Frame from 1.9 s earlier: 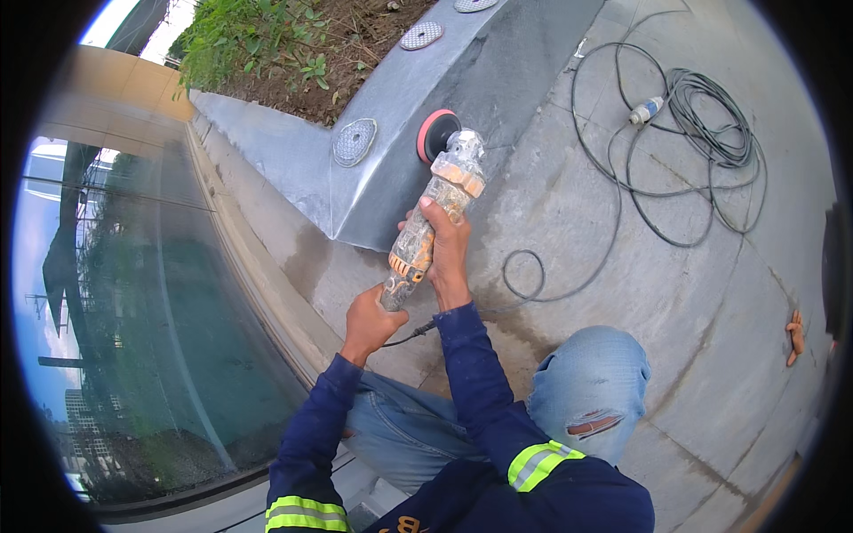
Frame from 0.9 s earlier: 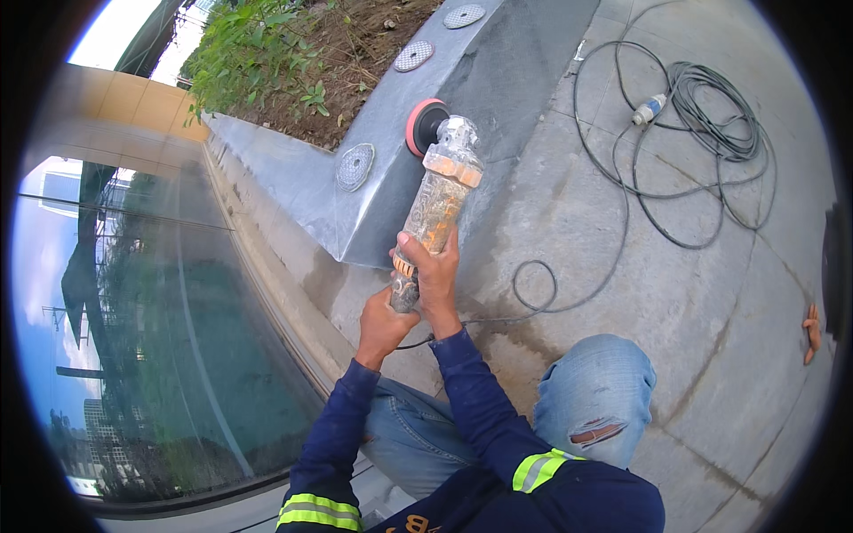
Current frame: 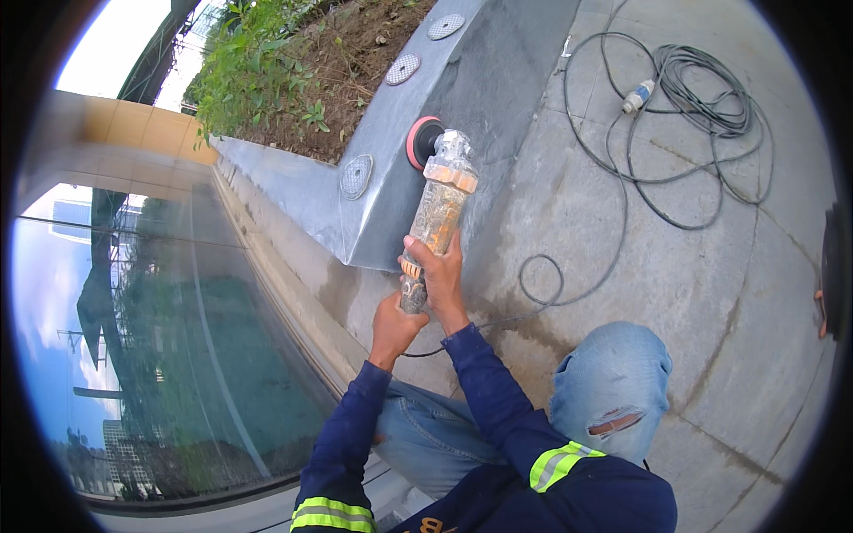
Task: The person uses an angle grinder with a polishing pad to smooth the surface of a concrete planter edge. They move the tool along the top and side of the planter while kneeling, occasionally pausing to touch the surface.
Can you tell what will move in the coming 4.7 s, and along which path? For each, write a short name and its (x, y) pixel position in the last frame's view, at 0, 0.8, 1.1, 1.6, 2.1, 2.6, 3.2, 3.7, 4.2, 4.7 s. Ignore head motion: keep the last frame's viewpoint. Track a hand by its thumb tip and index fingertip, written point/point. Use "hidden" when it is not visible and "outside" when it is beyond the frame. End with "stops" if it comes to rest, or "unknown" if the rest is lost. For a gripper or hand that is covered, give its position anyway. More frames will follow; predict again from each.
left hand: (422, 313)/(417, 303) (422, 308)/(417, 298) (431, 300)/(424, 286) (435, 301)/(429, 286) (430, 306)/(425, 290) (435, 302)/(427, 286) (429, 308)/(423, 292) (431, 311)/(425, 295) (420, 318)/(416, 305) (419, 317)/(413, 309)
right hand: (408, 238)/(428, 224) (403, 233)/(424, 217) (418, 220)/(437, 208) (423, 221)/(442, 208) (414, 227)/(434, 211) (420, 221)/(436, 209) (408, 230)/(426, 215) (414, 232)/(432, 219) (398, 245)/(419, 228) (399, 230)/(411, 217)

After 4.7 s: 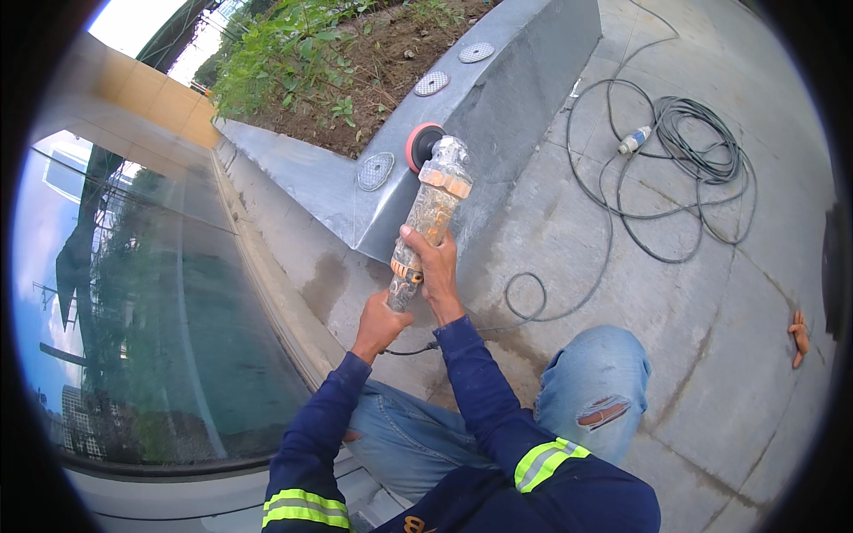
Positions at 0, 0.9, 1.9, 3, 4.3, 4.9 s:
angle grinder with red polishing pad: (431, 213) (448, 236) (452, 232) (456, 237) (465, 229) (468, 207)
left hand: (408, 317)/(403, 309) (422, 328)/(415, 318) (346, 277)/(333, 281) (351, 224)/(347, 233) stops
right hand: (406, 227)/(417, 219) (439, 223)/(436, 224) (444, 216)/(445, 216) (447, 222)/(449, 218) (457, 216)/(457, 214) (463, 194)/(462, 194)

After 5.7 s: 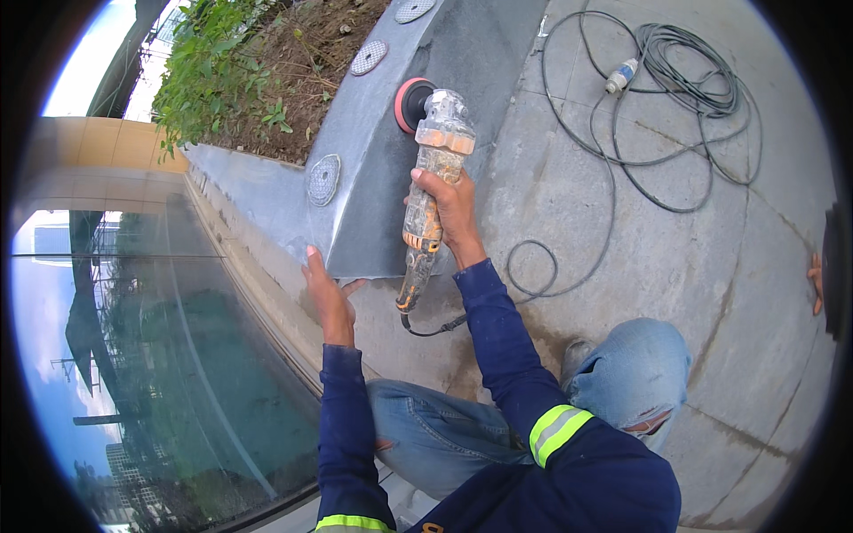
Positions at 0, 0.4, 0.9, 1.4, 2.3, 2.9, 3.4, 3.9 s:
angle grinder with red polishing pad: (432, 184) (431, 193) (434, 190) (432, 203) (434, 191) (437, 176) (438, 165) (438, 160)
right hand: (417, 175)/(423, 168) (416, 182)/(423, 176) (418, 182)/(425, 175) (416, 192)/(421, 184) (419, 179)/(425, 175) (424, 164)/(425, 161) (426, 153)/(425, 152) (429, 145)/(429, 145)

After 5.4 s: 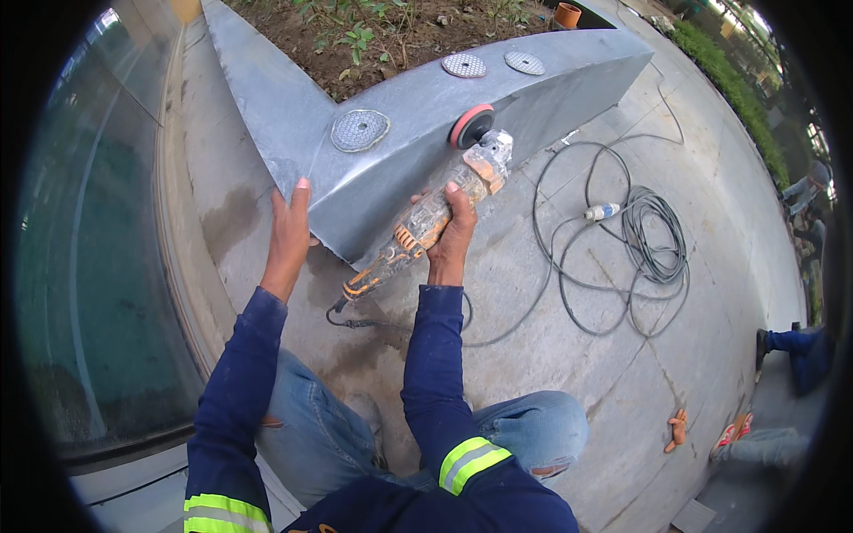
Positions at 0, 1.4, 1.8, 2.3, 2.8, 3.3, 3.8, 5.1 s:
angle grinder with red polishing pad: (441, 205) (393, 229) (438, 224) (507, 268) (537, 256) (435, 269) (424, 250) (454, 229)
left hand: (304, 180)/(288, 180) (364, 304)/(349, 272) (410, 306)/(387, 272) (411, 187)/(417, 140) (375, 112)/(379, 88) (328, 105)/(323, 84) (320, 104)/(316, 85) (321, 104)/(317, 85)
right hand: (452, 187)/(442, 183) (392, 220)/(390, 214) (438, 210)/(433, 205) (517, 247)/(513, 245) (513, 253)/(531, 246) (404, 316)/(448, 261) (402, 287)/(440, 248) (428, 262)/(464, 226)

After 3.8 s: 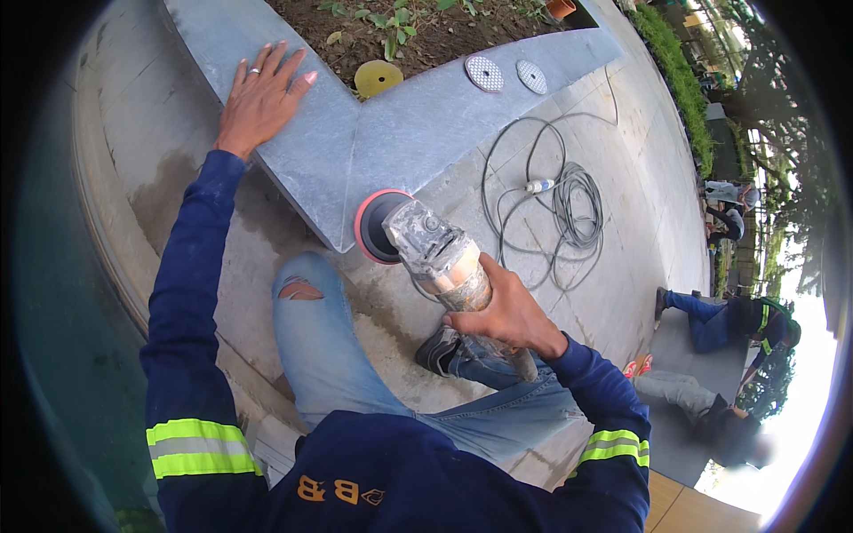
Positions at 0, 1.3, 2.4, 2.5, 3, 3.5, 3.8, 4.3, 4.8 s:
angle grinder with red polishing pad: (456, 277) (481, 261) (442, 265) (459, 251) (468, 246) (446, 270) (449, 270) (441, 276) (459, 262)
right hand: (452, 316)/(461, 269) (472, 297)/(479, 250) (450, 306)/(459, 258) (464, 293)/(471, 250) (469, 283)/(475, 238) (453, 315)/(461, 264) (455, 315)/(464, 264) (449, 319)/(457, 266) (459, 306)/(469, 259)

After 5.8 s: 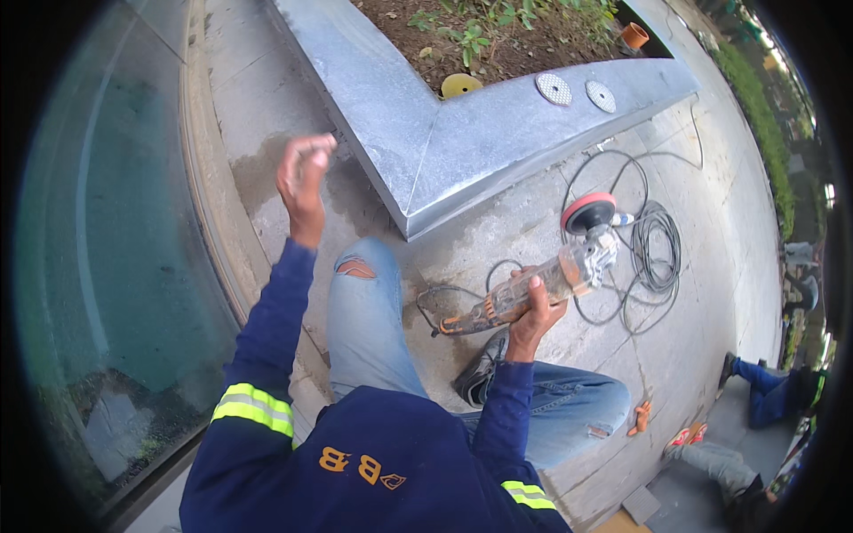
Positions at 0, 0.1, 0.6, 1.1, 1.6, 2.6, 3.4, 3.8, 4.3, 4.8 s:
angle grinder with red polishing pad: (540, 285) (524, 295) (469, 308) (448, 285) (428, 277) (430, 268) (425, 267) (421, 265) (423, 263) (430, 258)
left hand: (328, 162)/(336, 148) (404, 295)/(397, 251) (463, 358)/(450, 328) (427, 315)/(411, 291) (414, 315)/(398, 296) (408, 314)/(401, 292) (407, 315)/(400, 292) (408, 314)/(400, 289) (411, 310)/(403, 284) (411, 308)/(403, 281)
right hand: (537, 275)/(547, 259) (515, 293)/(528, 274) (445, 328)/(458, 302) (428, 305)/(437, 277) (405, 306)/(412, 274) (409, 297)/(415, 268) (408, 294)/(413, 269) (407, 295)/(413, 268) (409, 295)/(416, 263) (416, 286)/(421, 261)

